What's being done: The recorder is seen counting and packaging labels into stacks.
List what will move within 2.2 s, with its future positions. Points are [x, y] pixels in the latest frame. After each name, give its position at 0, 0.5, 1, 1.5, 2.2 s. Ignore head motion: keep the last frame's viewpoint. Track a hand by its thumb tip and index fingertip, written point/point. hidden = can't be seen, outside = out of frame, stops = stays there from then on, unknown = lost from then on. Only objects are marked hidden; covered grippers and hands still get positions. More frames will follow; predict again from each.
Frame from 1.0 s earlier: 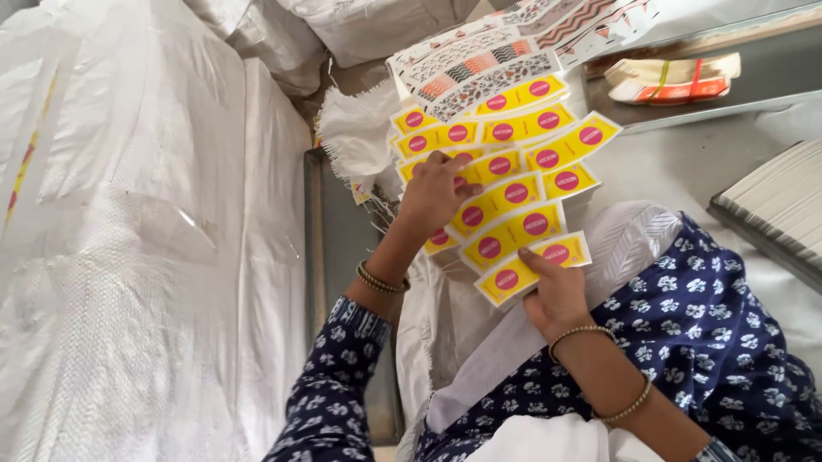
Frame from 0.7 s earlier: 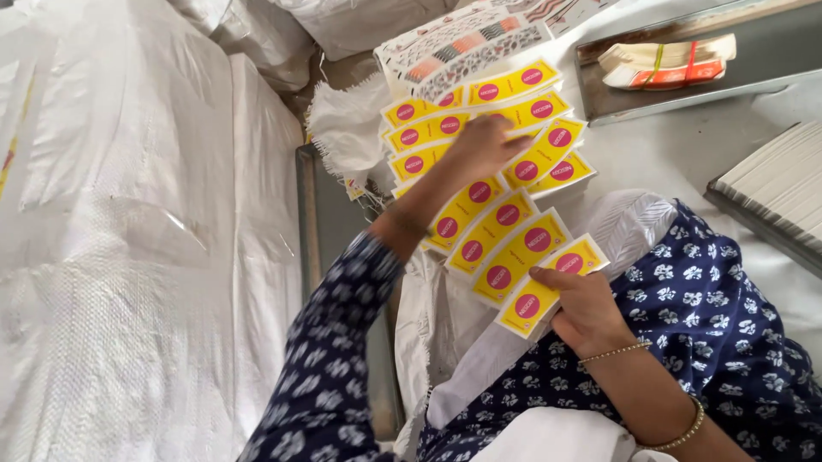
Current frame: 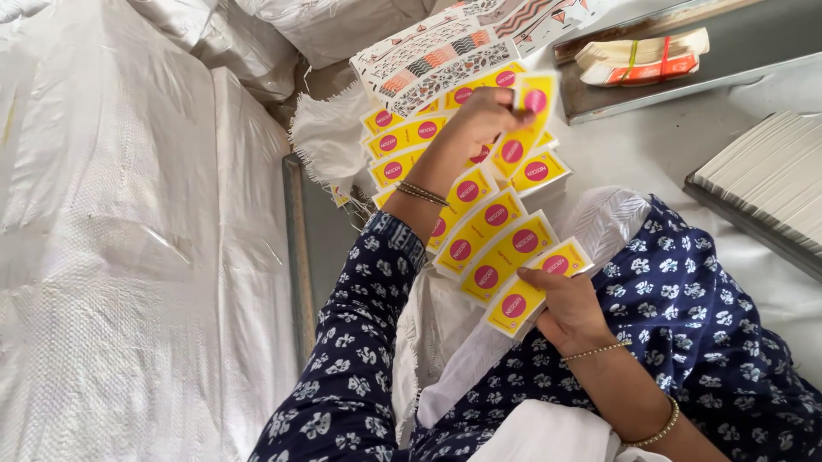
fanned bunch of yellow labels: [501, 250] [502, 251] [592, 334] [652, 373] [655, 386]
yellow label strip with pink circles: [524, 126] [501, 103] [496, 143] [536, 222] [537, 268]
left hand: [528, 133]/[523, 119] [515, 96]/[506, 72] [477, 154]/[453, 111] [526, 258]/[530, 252] [537, 275]/[537, 274]
right hand: [522, 268]/[526, 246] [528, 270]/[531, 247] [624, 355]/[625, 330] [699, 408]/[699, 373] [679, 397]/[679, 368]

